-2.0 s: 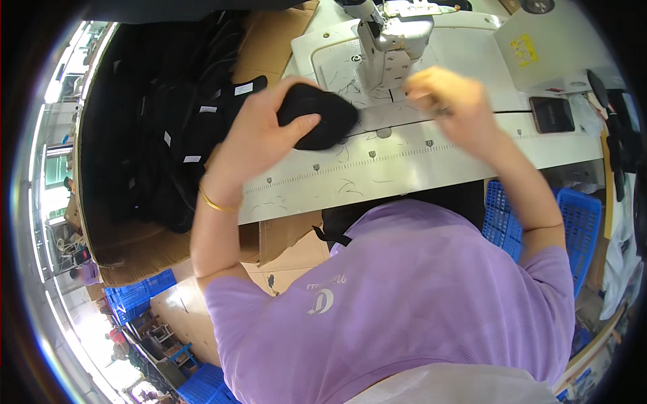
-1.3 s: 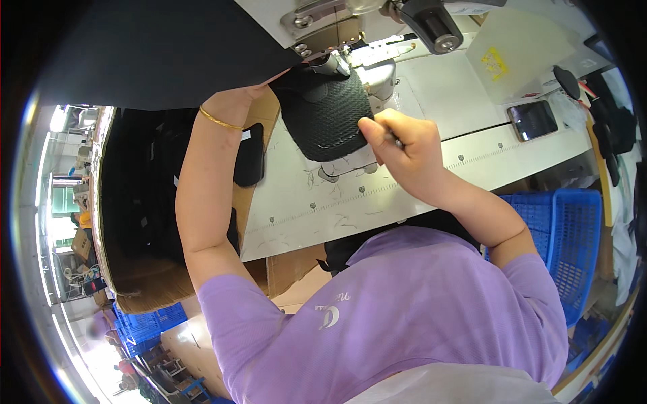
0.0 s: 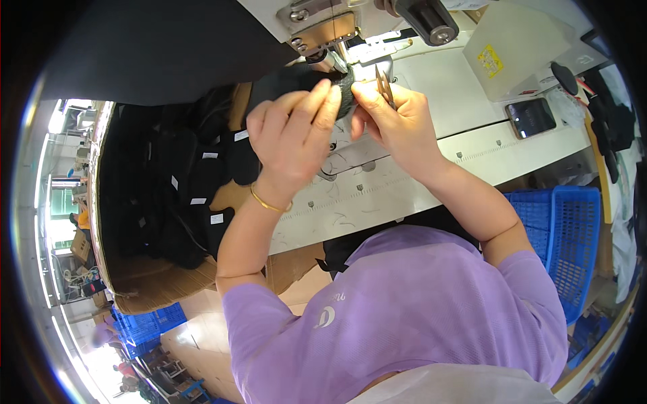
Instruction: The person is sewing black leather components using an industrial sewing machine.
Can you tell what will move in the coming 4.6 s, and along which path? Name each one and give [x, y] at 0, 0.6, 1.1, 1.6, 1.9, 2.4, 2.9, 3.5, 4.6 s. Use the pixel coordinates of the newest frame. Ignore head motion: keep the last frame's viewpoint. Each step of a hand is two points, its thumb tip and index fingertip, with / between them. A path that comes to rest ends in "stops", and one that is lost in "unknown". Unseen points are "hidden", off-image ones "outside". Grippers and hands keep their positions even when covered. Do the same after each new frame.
metal thread snips: [385, 89] [389, 87] [394, 83] [394, 84] [403, 108] [369, 143] [359, 149] [374, 141] [387, 140]
black padded shoe tongue: [313, 89] [320, 98] [316, 88] [310, 79] [329, 90] [328, 173] [338, 179] [344, 168] [369, 178]
left hand: [321, 107]/[331, 84] [329, 129]/[331, 110] [348, 115]/[352, 97] [352, 104]/[351, 85] [330, 98]/[335, 74] [312, 147]/[325, 132] [329, 156]/[341, 138] [319, 154]/[329, 145] [344, 157]/[345, 153]
right hand: [357, 88]/[353, 113] [359, 87]/[353, 113] [366, 82]/[369, 119] [369, 86]/[364, 118] [384, 98]/[362, 114] [361, 146]/[367, 137] [358, 157]/[367, 146] [378, 137]/[371, 152] [385, 148]/[379, 156]

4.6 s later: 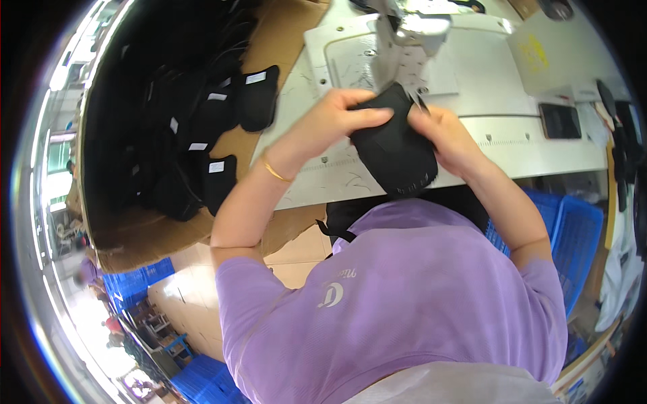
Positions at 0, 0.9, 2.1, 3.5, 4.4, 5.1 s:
metal thread snips: [422, 105] [436, 94] [435, 54] [451, 41] [450, 60] [400, 113]
black padded shoe tongue: [394, 141] [450, 29] stops
black padded shoe tongue: [257, 98] [375, 71] [380, 45] [384, 36] [383, 26] [370, 141]
left hand: [373, 114]/[372, 110] [344, 37]/[344, 13] [352, 58]/[379, 40] [406, 84]/[417, 68] [380, 48]/[386, 27] [362, 106]/[373, 97]
right hand: [419, 112]/[409, 120] [411, 93]/[412, 95] [410, 49]/[412, 88] [421, 38]/[423, 75] [430, 48]/[406, 62] [397, 117]/[401, 104]

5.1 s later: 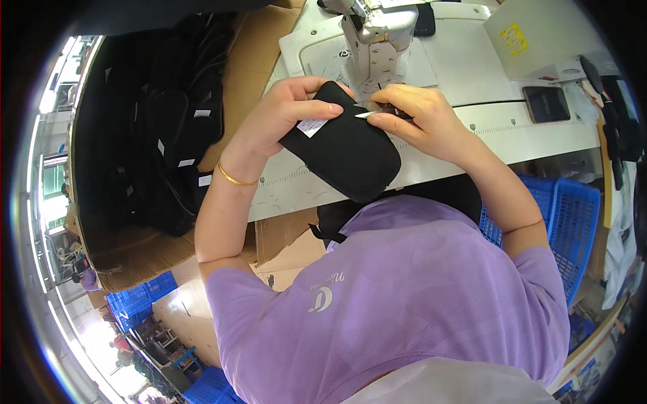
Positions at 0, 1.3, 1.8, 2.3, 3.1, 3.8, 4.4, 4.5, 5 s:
metal thread snips: [378, 111] [400, 117] [436, 75] [462, 46] hidden hidden [386, 100] [387, 105] [422, 94]
black padded shoe tongue: [346, 143] [377, 147] hidden hidden hidden hidden hidden hidden hidden
black padded shoe tongue: hidden hidden hidden hidden hidden hidden [357, 121] [360, 128] [348, 80]
black padded shoe tongue: [203, 190] [203, 190] [204, 185] [211, 176] hidden hidden hidden hidden hidden
bunch of black shoe tongues: [182, 131] [182, 131] [182, 131] [182, 131] [194, 168] [226, 142] [232, 126] stops
large cardboard box: [160, 157] [160, 157] [160, 157] [160, 157] [166, 192] [159, 173] stops
left hand: [337, 108]/[349, 97] [352, 120]/[353, 112] [226, 177]/[180, 188] [226, 196]/[192, 205] [230, 253]/[216, 253] [263, 171]/[214, 163] [277, 142]/[257, 120] [327, 111]/[319, 93] [331, 36]/[332, 31]
right hand: [375, 115]/[379, 101] [392, 118]/[384, 115] outside [442, 40]/[444, 49] [209, 148]/[165, 140] [261, 125]/[254, 97] [362, 118]/[363, 108] [361, 115]/[369, 115] [396, 92]/[406, 113]

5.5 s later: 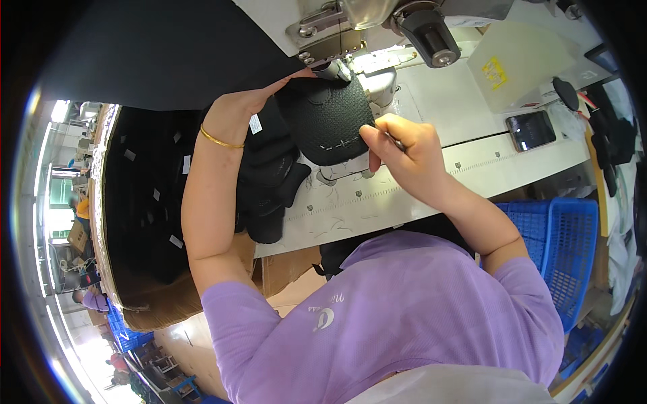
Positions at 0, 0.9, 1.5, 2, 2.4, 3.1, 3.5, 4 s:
metal thread snips: [395, 141] [380, 106] [385, 97] [387, 96] [393, 92] [402, 115] [378, 144] [368, 148]
black padded shoe tongue: [328, 116] [328, 103] [320, 92] [327, 103] [327, 103] [333, 100] [314, 138] [349, 184]
left hand: [299, 67]/[308, 64] [321, 114]/[336, 95] [331, 118]/[335, 96] [333, 134]/[330, 117] [356, 132]/[358, 120] [337, 114]/[338, 95] [310, 131]/[307, 112] [336, 167]/[349, 149]
right hand: [365, 128]/[376, 148] [358, 107]/[363, 133] [362, 95]/[356, 121] [360, 97]/[362, 128] [367, 96]/[373, 126] [383, 102]/[364, 117] [380, 146]/[375, 147] [371, 165]/[374, 154]

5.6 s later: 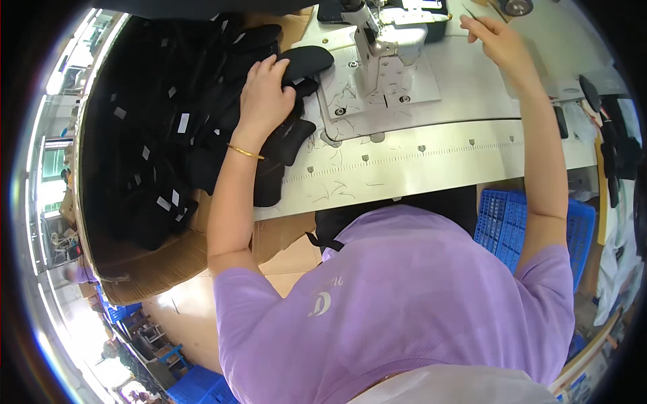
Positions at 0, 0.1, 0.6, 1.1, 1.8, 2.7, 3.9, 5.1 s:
metal thread snips: [477, 21] [465, 42] [426, 123] [434, 120] [421, 83] [418, 78] [424, 54] [428, 75]
black padded shoe tongue: [299, 64] [292, 54] [355, 107] [346, 94] [352, 69] [353, 60] [345, 49] [357, 46]
left hand: [285, 81]/[282, 60] [273, 72]/[270, 57] [346, 78]/[349, 73] [323, 71]/[329, 65] [338, 16]/[345, 7] [342, 72]/[366, 59] [369, 76]/[356, 60] [354, 58]/[359, 35]
right hand: [463, 22]/[474, 37] [445, 45]/[457, 54] [399, 115]/[404, 121] [412, 111]/[398, 122] [392, 81]/[399, 112] [390, 69]/[397, 103] [394, 48]/[388, 83] [407, 56]/[385, 74]

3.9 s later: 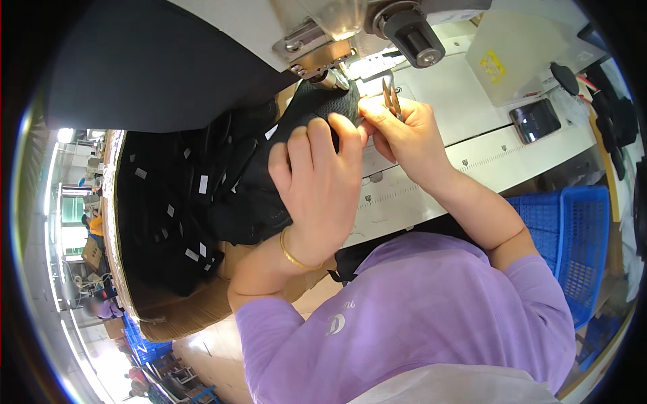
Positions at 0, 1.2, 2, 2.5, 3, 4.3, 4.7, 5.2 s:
metal thread snips: [391, 99] [400, 117] [374, 154] [394, 152] [395, 149] [410, 128] [391, 131] [392, 127]
black padded shoe tongue: [321, 113] [332, 106] [358, 179] [354, 167] [366, 182] hidden hidden hidden
black padded shoe tongue: hidden hidden [272, 151] [272, 151] [272, 151] [341, 132] [323, 126] [325, 121]
left hand: [348, 131]/[333, 122] [332, 117]/[330, 98] [347, 167]/[349, 147] [334, 154]/[341, 146] [352, 160]/[363, 158] [320, 92]/[326, 75] [259, 78]/[273, 62] [324, 136]/[340, 121]
right hand: [363, 101]/[366, 134] [377, 105]/[362, 126] [377, 169]/[383, 151] [387, 148]/[382, 157] [386, 144]/[383, 153] [381, 127]/[380, 141] [368, 127]/[373, 155] [367, 127]/[377, 157]

